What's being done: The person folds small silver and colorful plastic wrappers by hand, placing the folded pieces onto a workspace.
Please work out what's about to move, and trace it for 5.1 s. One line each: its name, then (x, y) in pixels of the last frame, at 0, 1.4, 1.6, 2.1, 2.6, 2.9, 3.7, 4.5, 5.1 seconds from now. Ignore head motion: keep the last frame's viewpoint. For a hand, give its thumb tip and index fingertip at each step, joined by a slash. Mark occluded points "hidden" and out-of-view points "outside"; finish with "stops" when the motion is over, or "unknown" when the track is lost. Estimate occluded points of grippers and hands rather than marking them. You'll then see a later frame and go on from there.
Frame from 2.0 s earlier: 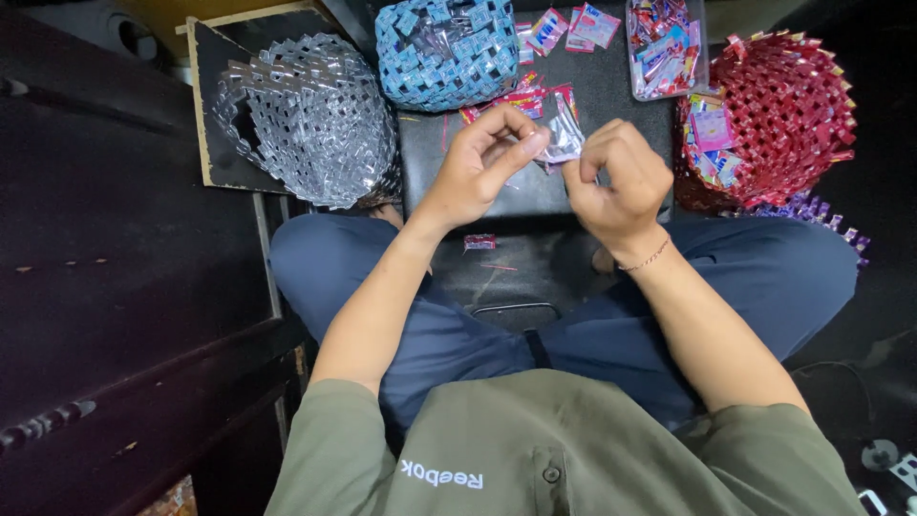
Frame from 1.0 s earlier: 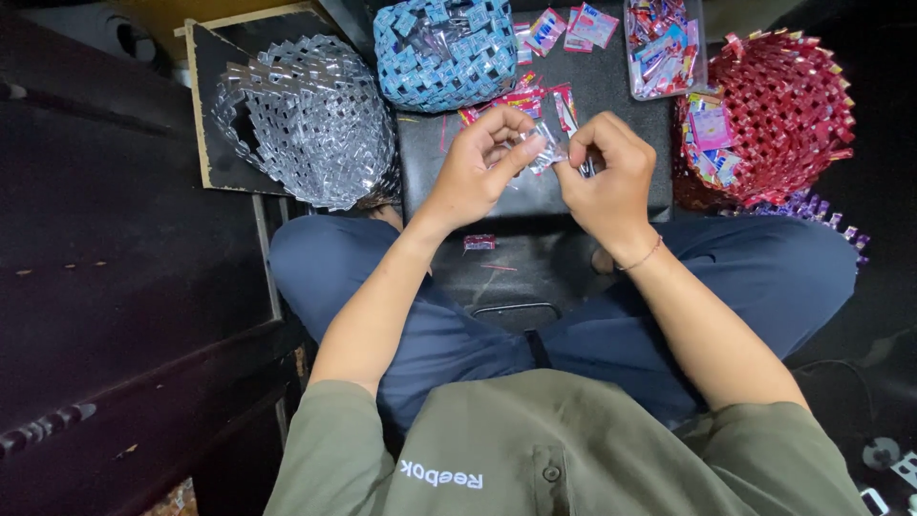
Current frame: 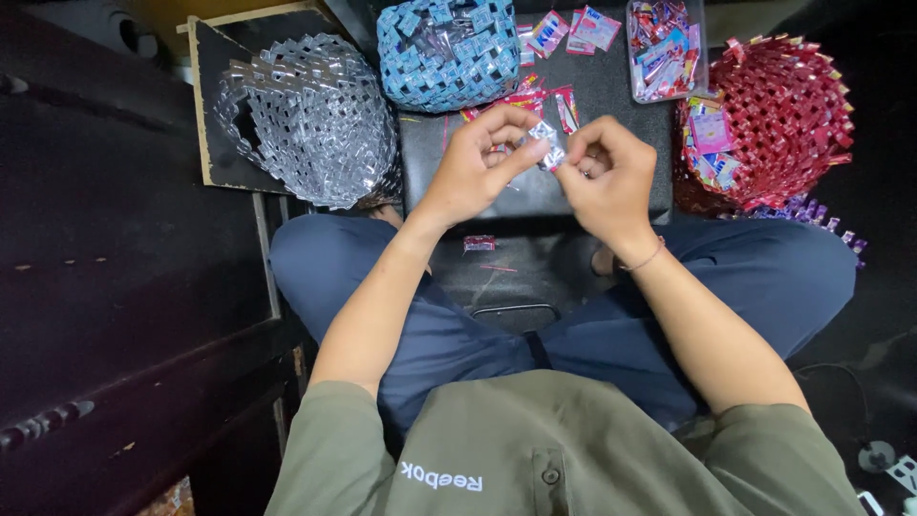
silver foil candy wrapper: (547, 146) (538, 166) (530, 167) (526, 165) (537, 159) (544, 154) (540, 152) (547, 143) (537, 135)
left hand: (544, 147)/(540, 123) (545, 148)/(545, 139) (539, 145)/(539, 140) (532, 141)/(533, 138) (540, 134)/(546, 130) (541, 149)/(540, 134) (533, 140)/(535, 128) (535, 138)/(533, 124) (521, 118)/(523, 113)
right hand: (569, 156)/(574, 158) (565, 155)/(569, 191) (554, 151)/(543, 170) (543, 151)/(528, 168) (554, 145)/(543, 162) (579, 148)/(571, 165) (554, 147)/(553, 127) (572, 139)/(565, 115) (566, 142)/(562, 115)

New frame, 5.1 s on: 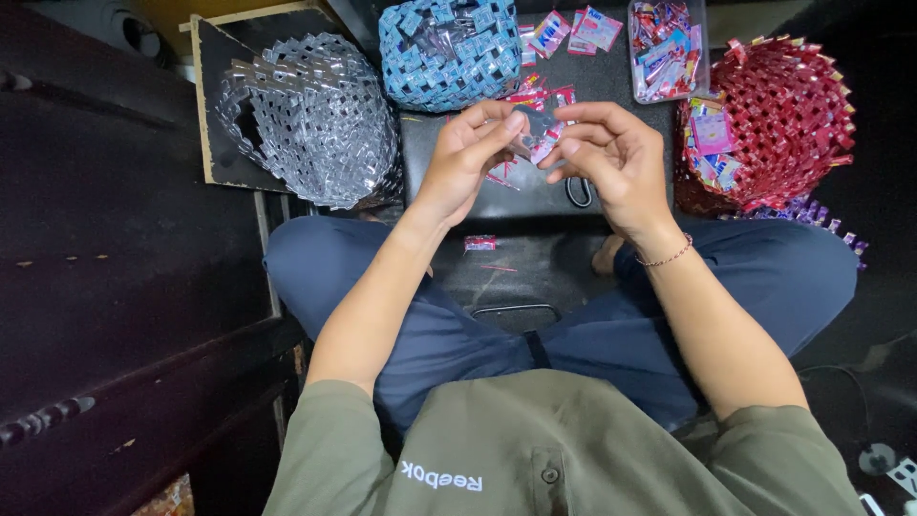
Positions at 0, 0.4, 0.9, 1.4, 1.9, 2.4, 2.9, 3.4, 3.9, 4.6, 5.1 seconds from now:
silver foil candy wrapper: (536, 135) (542, 137) (555, 140) (552, 124) (554, 119) (547, 127) (551, 124) (555, 123) (551, 120) (559, 107) (558, 87)
left hand: (520, 118)/(523, 113) (527, 124)/(528, 117) (536, 130)/(537, 118) (546, 139)/(532, 105) (544, 133)/(534, 100) (539, 134)/(539, 106) (538, 130)/(524, 97) (542, 128)/(529, 101) (530, 122)/(524, 98) (543, 140)/(532, 94) (529, 109)/(536, 83)
right hand: (565, 142)/(561, 114) (569, 134)/(568, 114) (579, 132)/(576, 113) (588, 136)/(582, 105) (565, 124)/(585, 97) (561, 127)/(574, 112) (570, 119)/(574, 114) (571, 118)/(570, 116) (556, 131)/(573, 92) (580, 124)/(581, 102) (580, 104)/(586, 86)

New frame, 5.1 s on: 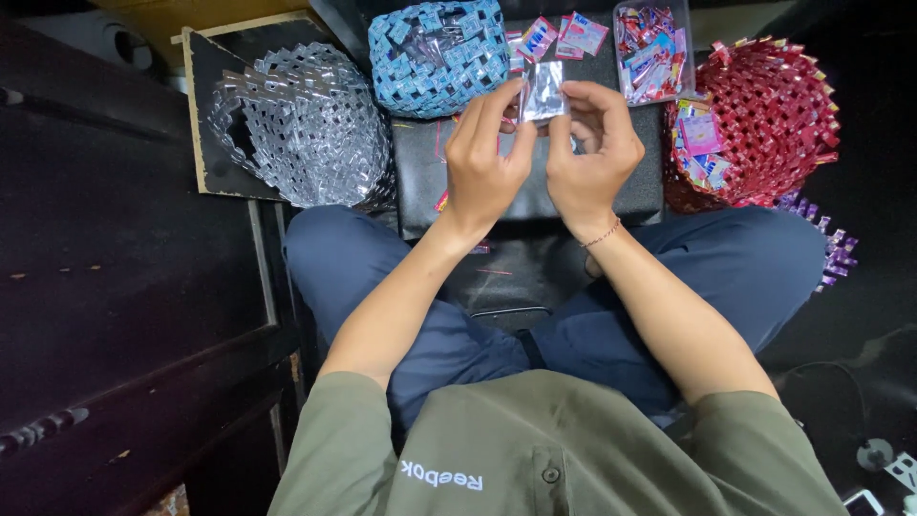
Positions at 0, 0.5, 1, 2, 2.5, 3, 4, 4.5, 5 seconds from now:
silver foil candy wrapper: (542, 90) (537, 66) (516, 98) (530, 106) (530, 107) (534, 148) (550, 196) (542, 179) (540, 155)
left hand: (514, 113)/(520, 87) (510, 79)/(509, 62) (494, 117)/(493, 102) (510, 107)/(497, 103) (507, 105)/(508, 78) (529, 173)/(529, 135) (537, 184)/(536, 190) (526, 147)/(538, 179) (516, 131)/(522, 146)
right hand: (565, 107)/(569, 88) (556, 79)/(568, 46) (534, 98)/(542, 74) (552, 107)/(565, 84) (551, 96)/(544, 79) (530, 172)/(549, 145) (546, 231)/(549, 200) (577, 148)/(560, 174) (559, 128)/(538, 141)

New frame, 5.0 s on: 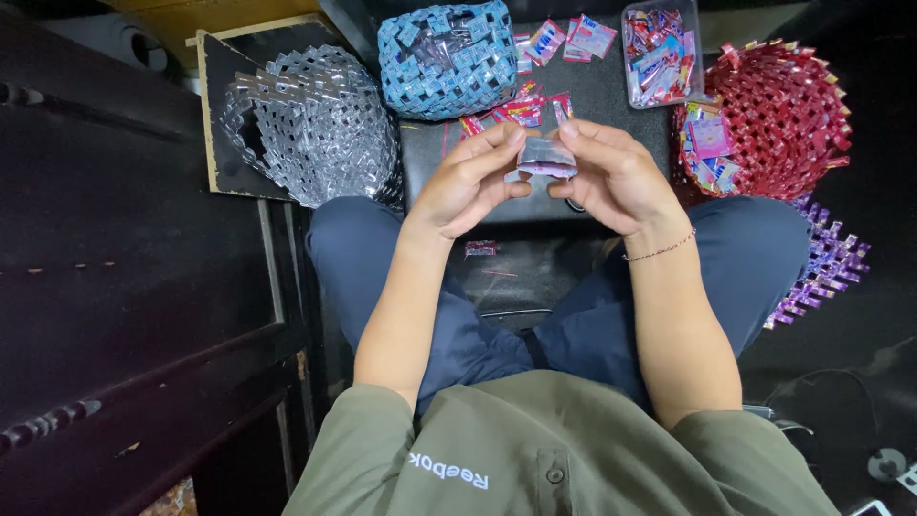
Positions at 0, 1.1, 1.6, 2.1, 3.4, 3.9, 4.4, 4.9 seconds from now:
silver foil candy wrapper: (546, 158) (549, 179) (546, 175) (540, 177) (554, 155) (541, 110) (544, 104) (542, 100)
left hand: (522, 134)/(528, 149) (535, 150)/(540, 163) (539, 148)/(541, 166) (533, 147)/(530, 168) (543, 146)/(541, 124) (528, 125)/(519, 114) (525, 117)/(517, 119) (521, 115)/(500, 108)
right hand: (566, 131)/(545, 144) (557, 152)/(555, 170) (561, 141)/(552, 166) (552, 166)/(556, 174) (556, 125)/(574, 76) (547, 130)/(566, 102) (559, 118)/(585, 90) (560, 107)/(586, 104)

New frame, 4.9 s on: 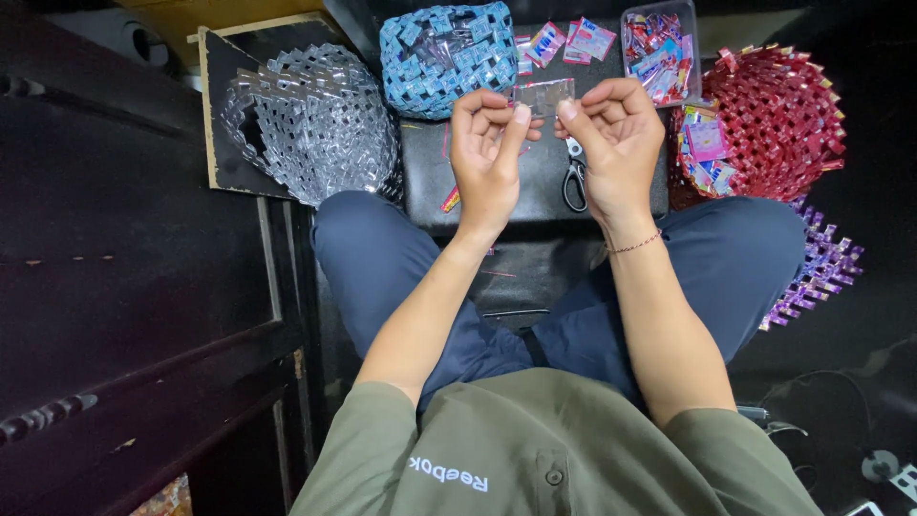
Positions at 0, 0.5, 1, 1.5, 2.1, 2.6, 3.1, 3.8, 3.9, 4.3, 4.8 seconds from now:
silver foil candy wrapper: (545, 97) (548, 93) (551, 98) (551, 100) (552, 112) (546, 121) (547, 115) (539, 112) stops
left hand: (523, 112)/(503, 105) (538, 119)/(534, 92) (539, 120)/(541, 102) (538, 109)/(542, 110) (542, 123)/(548, 109) (542, 124)/(544, 112) (540, 116)/(539, 112) (532, 109)/(533, 111) (534, 112)/(537, 112) (528, 107)/(531, 111) (524, 104)/(526, 106)
right hand: (562, 105)/(587, 102) (563, 113)/(567, 94) (569, 107)/(576, 100) (578, 108)/(576, 115) (566, 111)/(567, 123) (559, 117)/(555, 114) (564, 113)/(561, 109) (549, 108)/(543, 106) (556, 110)/(547, 113) (561, 109)/(552, 109) (556, 112)/(554, 108)

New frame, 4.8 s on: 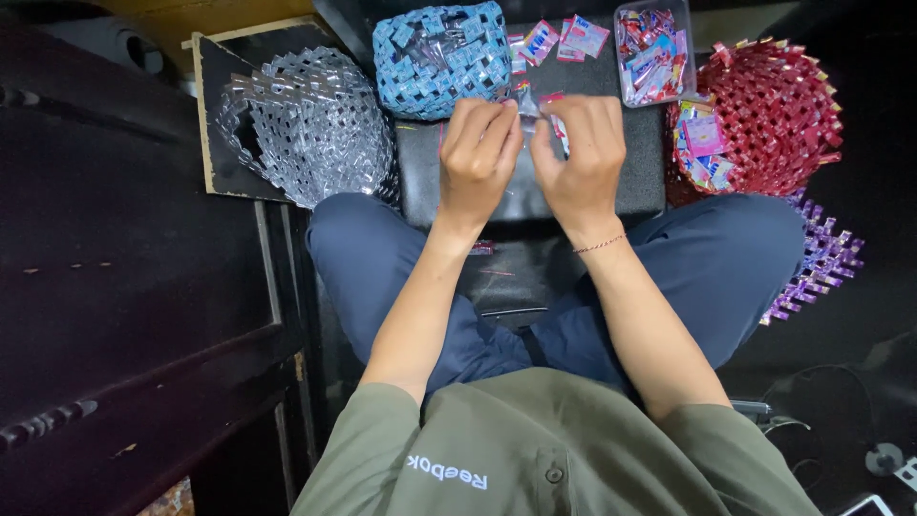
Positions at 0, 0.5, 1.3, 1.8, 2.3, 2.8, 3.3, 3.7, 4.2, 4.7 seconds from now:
silver foil candy wrapper: (527, 112) (529, 112) (527, 98) (526, 96) (530, 96) (539, 103) (529, 95) (531, 98) (540, 97) (528, 111)
left hand: (514, 104)/(515, 106) (518, 108)/(517, 112) (511, 110)/(510, 107) (507, 106)/(506, 98) (504, 107)/(506, 99) (514, 120)/(511, 109) (504, 105)/(508, 100) (512, 113)/(503, 103) (514, 110)/(521, 88) (509, 123)/(510, 103)
right hand: (545, 111)/(543, 107) (549, 108)/(542, 109) (550, 111)/(551, 108) (544, 116)/(546, 118) (558, 106)/(560, 96) (559, 117)/(567, 102) (548, 107)/(556, 104) (552, 107)/(559, 91) (563, 106)/(563, 86) (550, 119)/(556, 106)

